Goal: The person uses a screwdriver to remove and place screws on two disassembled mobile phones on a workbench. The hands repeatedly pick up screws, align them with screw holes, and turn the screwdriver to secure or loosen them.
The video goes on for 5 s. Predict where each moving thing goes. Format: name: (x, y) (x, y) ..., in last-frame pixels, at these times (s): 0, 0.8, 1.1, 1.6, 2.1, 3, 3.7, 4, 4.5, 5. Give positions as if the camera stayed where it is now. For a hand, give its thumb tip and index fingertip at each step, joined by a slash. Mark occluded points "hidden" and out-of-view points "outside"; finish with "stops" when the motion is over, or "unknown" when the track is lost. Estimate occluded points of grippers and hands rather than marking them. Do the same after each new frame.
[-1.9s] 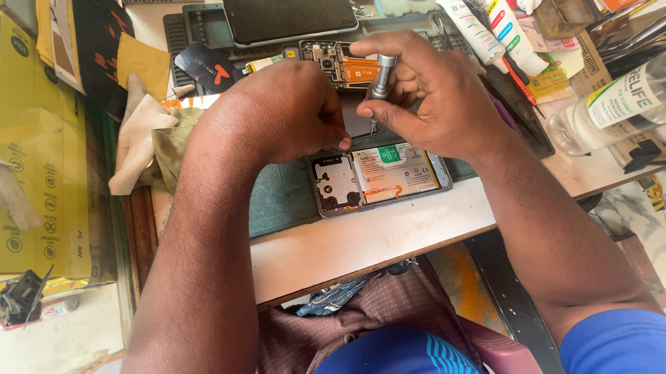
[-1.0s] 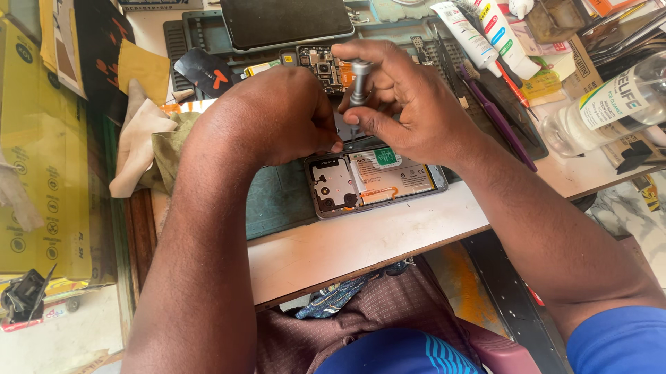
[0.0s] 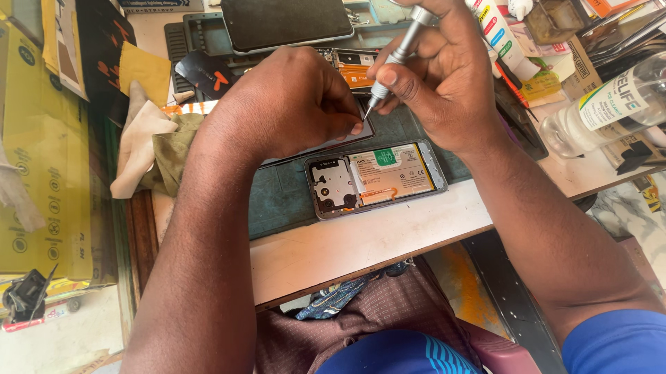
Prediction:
silver precision screwdriver: (398, 58) (422, 39) (424, 38) (423, 39) (424, 39) (338, 113) (326, 112) (325, 115) stops
tiny screw: (360, 126) (355, 85) (356, 83) (358, 83) (357, 85) (312, 158) hidden hidden hidden hidden
left hand: (355, 130)/(353, 118) (353, 80)/(348, 91) (357, 79)/(353, 87) (356, 79)/(355, 88) (348, 68)/(345, 70) (288, 162)/(275, 125) (290, 156)/(273, 119) (280, 115)/(249, 74) (266, 80)/(240, 51) (242, 58)/(239, 45)
right hand: (385, 72)/(409, 3) (417, 46)/outside (421, 46)/outside (420, 45)/outside (421, 44)/outside (326, 137)/(326, 80) (318, 136)/(304, 71) (310, 141)/(295, 72) (312, 140)/(297, 86) (311, 145)/(295, 92)

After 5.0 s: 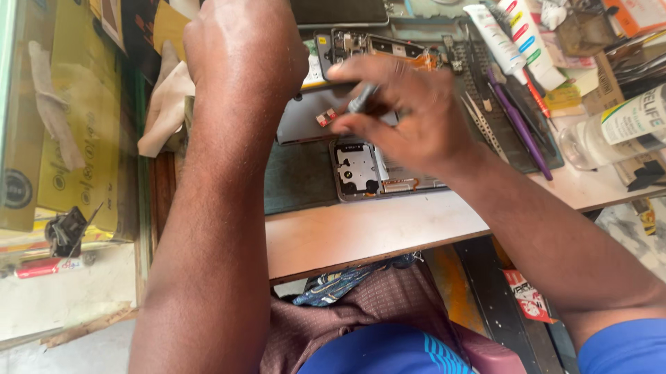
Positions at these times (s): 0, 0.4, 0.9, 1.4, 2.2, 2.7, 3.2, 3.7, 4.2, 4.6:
silver precision screwdriver: (358, 102) (355, 109) (360, 108) (459, 27) (450, 34) (446, 39) (374, 93) (366, 92) (363, 92) (364, 98)
left hand: (273, 34)/(272, 20) (291, 12)/(271, 16) (304, 18)/(290, 16) (369, 48)/(370, 39) (366, 76)/(372, 68) (375, 69)/(373, 67) (315, 142)/(296, 100) (322, 143)/(300, 90) (320, 140)/(300, 93) (320, 134)/(301, 89)
right hand: (338, 128)/(332, 72) (343, 132)/(340, 67) (344, 129)/(345, 67) (443, 38)/outside (433, 45)/outside (428, 53)/outside (358, 117)/(374, 49) (365, 115)/(365, 48) (354, 113)/(354, 48) (355, 123)/(357, 59)

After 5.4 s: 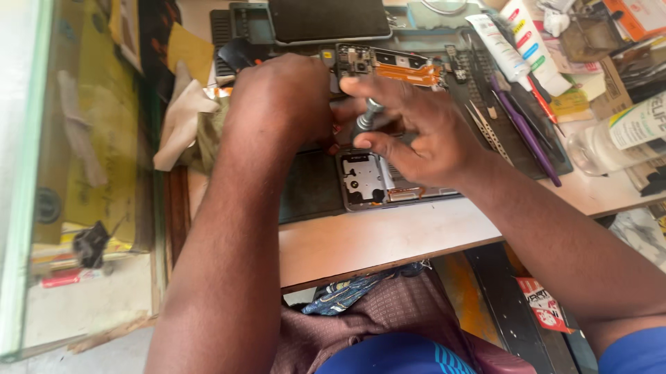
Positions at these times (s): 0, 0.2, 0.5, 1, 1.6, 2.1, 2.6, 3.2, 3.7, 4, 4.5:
silver precision screwdriver: (365, 121) (369, 113) (371, 118) (383, 110) (402, 81) (402, 82) (414, 68) (421, 61) (430, 58) (433, 55) (431, 61)
tiny screw: hidden hidden hidden hidden (365, 129) (365, 129) (368, 120) (370, 113) (374, 103) (377, 95) (372, 107)
left hand: (326, 142)/(313, 106) (323, 141)/(312, 106) (321, 137)/(311, 106) (328, 152)/(307, 107) (329, 151)/(311, 113) (330, 145)/(313, 105) (360, 124)/(369, 104) (360, 114)/(365, 110) (366, 105)/(371, 94) (363, 103)/(363, 92) (335, 117)/(335, 105)
right hand: (356, 142)/(355, 88) (358, 131)/(361, 73) (363, 128)/(371, 69) (369, 126)/(384, 63) (384, 89)/(404, 37) (382, 93)/(398, 40) (397, 80)/(426, 25) (401, 72)/(436, 21) (413, 71)/(459, 10) (418, 68)/(471, 6) (417, 73)/(462, 16)

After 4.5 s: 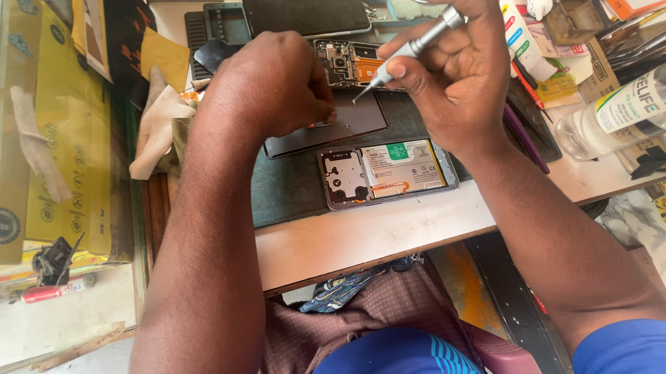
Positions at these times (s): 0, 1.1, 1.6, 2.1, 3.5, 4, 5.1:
silver precision screwdriver: (409, 51) (357, 127) (356, 128) (345, 135) (338, 151) (345, 149) (436, 39)
tiny screw: (354, 101) (332, 176) (333, 177) hidden hidden hidden hidden
left hand: (319, 114)/(318, 101) (320, 153)/(312, 125) (319, 155)/(309, 124) (316, 150)/(305, 120) (305, 137)/(306, 120) (308, 138)/(307, 120) (372, 72)/(339, 84)
right hand: (395, 64)/(436, 2) (357, 144)/(352, 91) (350, 149)/(349, 95) (341, 167)/(329, 102) (339, 181)/(325, 117) (345, 175)/(335, 108) (427, 52)/outside

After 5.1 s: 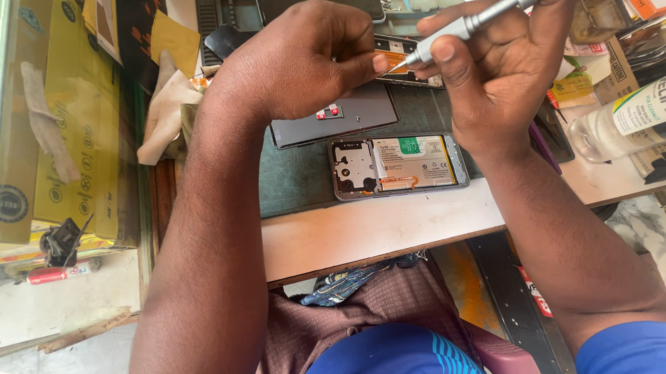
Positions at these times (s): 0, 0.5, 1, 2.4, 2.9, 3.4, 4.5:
silver precision screwdriver: (453, 31) (466, 20) (466, 21) (390, 112) (371, 147) (359, 152) (363, 153)
tiny screw: (387, 73) (382, 60) (382, 58) (343, 159) (342, 191) (338, 192) hidden
left hand: (385, 64)/(351, 76) (400, 30)/(374, 72) (401, 33)/(374, 72) (321, 130)/(314, 106) (324, 146)/(316, 105) (324, 146)/(316, 105) (321, 141)/(317, 107)
right hand: (442, 45)/outside (465, 28)/outside (465, 23)/outside (388, 131)/(413, 53) (367, 170)/(357, 113) (360, 179)/(345, 109) (352, 188)/(341, 127)

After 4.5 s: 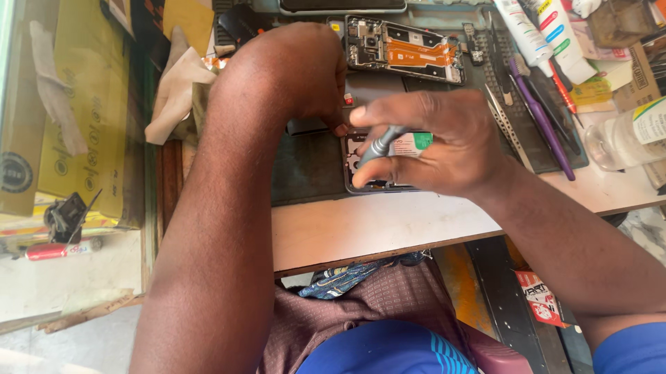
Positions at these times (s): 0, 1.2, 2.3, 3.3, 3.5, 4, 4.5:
silver precision screwdriver: (379, 146) (377, 155) (407, 74) (463, 22) (463, 21) (464, 19) (469, 16)
tiny screw: hidden hidden hidden (396, 70) (396, 67) (397, 63) (402, 57)
left hand: (331, 133)/(328, 97) (331, 136)/(331, 101) (345, 117)/(333, 90) (392, 85)/(392, 67) (390, 82)/(386, 62) (387, 72)/(389, 58) (390, 62)/(394, 60)
right hand: (363, 182)/(358, 118) (368, 188)/(363, 135) (390, 84)/(408, 41) (466, 23)/outside (467, 20)/outside (458, 27)/outside (465, 27)/outside

